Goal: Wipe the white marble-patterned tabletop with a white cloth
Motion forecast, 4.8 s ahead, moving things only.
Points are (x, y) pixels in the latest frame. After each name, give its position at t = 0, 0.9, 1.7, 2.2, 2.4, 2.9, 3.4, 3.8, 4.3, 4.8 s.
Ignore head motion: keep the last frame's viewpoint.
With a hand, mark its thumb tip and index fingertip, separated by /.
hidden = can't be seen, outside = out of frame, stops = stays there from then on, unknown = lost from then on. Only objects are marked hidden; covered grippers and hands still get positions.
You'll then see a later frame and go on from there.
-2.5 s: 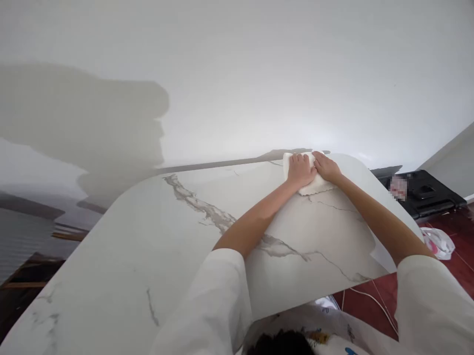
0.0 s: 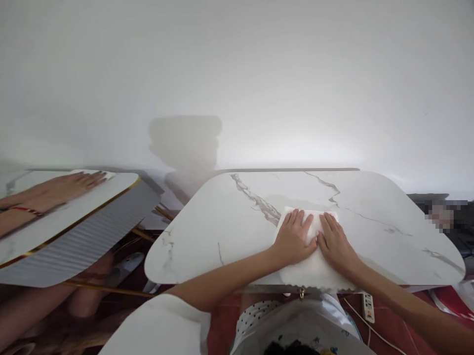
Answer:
white cloth: (313, 248) (311, 187) (283, 185) (279, 220) (278, 244) (275, 256) (261, 264) (255, 256) (260, 253) (263, 214)
left hand: (315, 238)/(314, 217) (309, 178)/(302, 172) (283, 179)/(279, 173) (279, 211)/(274, 197) (279, 230)/(272, 211) (276, 236)/(277, 220) (254, 244)/(253, 228) (247, 236)/(250, 219) (252, 239)/(255, 220) (258, 203)/(262, 193)
right hand: (321, 234)/(319, 218) (314, 176)/(312, 171) (288, 177)/(289, 171) (285, 208)/(287, 197) (286, 225)/(287, 211) (283, 236)/(282, 220) (262, 244)/(267, 227) (254, 236)/(257, 220) (259, 240)/(261, 222) (264, 204)/(267, 193)

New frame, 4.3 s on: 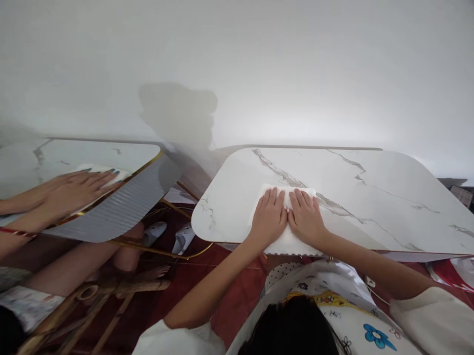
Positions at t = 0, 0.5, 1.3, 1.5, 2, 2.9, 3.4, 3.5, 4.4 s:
white cloth: (290, 220) (287, 187) (280, 158) (273, 159) (268, 181) (249, 221) (237, 216) (238, 208) (246, 162)
left hand: (283, 207)/(283, 191) (284, 176)/(286, 167) (277, 150)/(280, 145) (269, 150)/(272, 144) (262, 173)/(264, 164) (242, 212)/(245, 195) (231, 205)/(234, 191) (232, 198)/(235, 185) (240, 155)/(245, 148)
right hand: (291, 208)/(289, 193) (290, 178)/(290, 167) (282, 152)/(284, 144) (275, 151)/(276, 145) (267, 174)/(269, 162) (247, 214)/(250, 195) (235, 206)/(237, 189) (236, 199)/(239, 183) (244, 156)/(247, 147)

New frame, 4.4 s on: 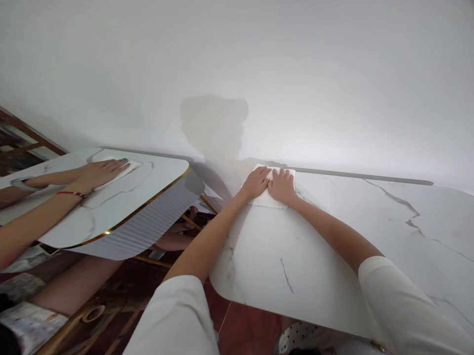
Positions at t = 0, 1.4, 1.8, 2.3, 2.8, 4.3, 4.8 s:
white cloth: (272, 186) (282, 227) (279, 252) (312, 266) (315, 229) (338, 191) (346, 227)
left hand: (266, 179)/(272, 171) (279, 217)/(283, 203) (274, 242)/(279, 223) (306, 256)/(305, 231) (310, 221)/(310, 205) (337, 185)/(336, 176) (343, 220)/(342, 204)
right hand: (271, 180)/(274, 170) (285, 220)/(289, 203) (279, 248)/(284, 223) (314, 262)/(313, 235) (317, 225)/(315, 206) (343, 187)/(341, 175) (353, 223)/(348, 206)

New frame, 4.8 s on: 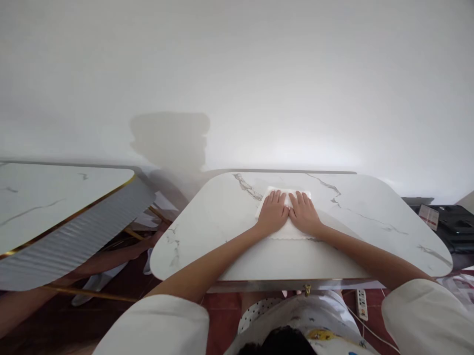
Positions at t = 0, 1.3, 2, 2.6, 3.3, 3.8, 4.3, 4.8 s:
white cloth: (288, 212) (317, 240) (307, 187) (320, 184) (335, 210) (346, 244) (362, 242) (348, 201)
left hand: (285, 206)/(286, 195) (315, 233)/(311, 215) (306, 182)/(305, 174) (320, 180)/(317, 172) (334, 205)/(330, 192) (345, 237)/(338, 217) (364, 235)/(353, 215) (350, 196)/(344, 186)
right hand: (292, 208)/(290, 195) (321, 233)/(315, 215) (310, 183)/(307, 174) (322, 180)/(320, 172) (337, 205)/(334, 193) (349, 237)/(343, 218) (366, 234)/(357, 216) (352, 195)/(345, 185)

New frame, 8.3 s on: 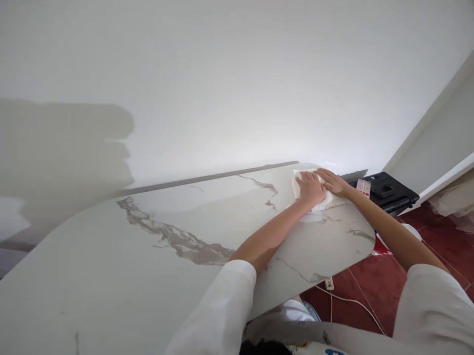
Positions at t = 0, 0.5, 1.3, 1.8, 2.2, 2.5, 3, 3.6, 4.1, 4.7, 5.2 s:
white cloth: (314, 190) (306, 179) (294, 183) (306, 205) (323, 235) (316, 239) (290, 217) (274, 186) (262, 185) (246, 190) (254, 211)
left hand: (321, 185)/(313, 174) (311, 174)/(303, 165) (298, 178)/(290, 168) (310, 199)/(299, 186) (327, 228)/(313, 209) (320, 235)/(307, 215) (288, 211)/(281, 198) (275, 181)/(271, 173) (263, 181)/(260, 172) (247, 185)/(244, 177) (251, 208)/(246, 195)
right hand: (322, 183)/(314, 174) (311, 173)/(304, 165) (300, 177)/(293, 167) (311, 197)/(301, 185) (328, 225)/(316, 206) (320, 230)/(309, 211) (291, 208)/(282, 194) (279, 179)/(271, 170) (266, 178)/(260, 168) (252, 183)/(247, 172) (257, 203)/(250, 190)

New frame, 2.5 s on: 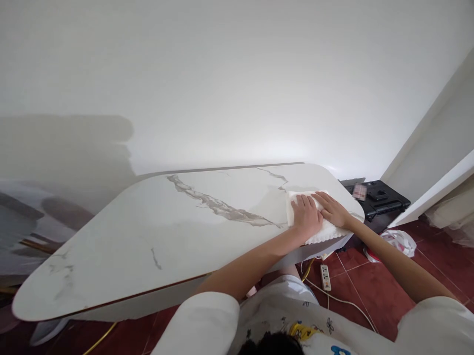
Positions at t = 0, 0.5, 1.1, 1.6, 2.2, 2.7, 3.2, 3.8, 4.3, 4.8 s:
white cloth: (315, 216) (295, 200) (283, 178) (273, 177) (261, 179) (267, 193) (274, 223) (252, 231) (241, 211) (241, 185)
left hand: (318, 211)/(309, 197) (294, 194)/(289, 184) (284, 173)/(281, 168) (275, 172)/(272, 166) (263, 174)/(260, 168) (266, 189)/(262, 180) (273, 216)/(268, 200) (249, 227)/(246, 209) (240, 207)/(238, 195) (240, 182)/(240, 175)
right hand: (319, 210)/(310, 195) (296, 193)/(290, 183) (287, 173)/(281, 166) (277, 171)/(272, 164) (265, 173)/(262, 166) (270, 188)/(264, 178) (278, 214)/(273, 199) (255, 224)/(250, 207) (246, 205)/(240, 193) (245, 180)/(242, 171)

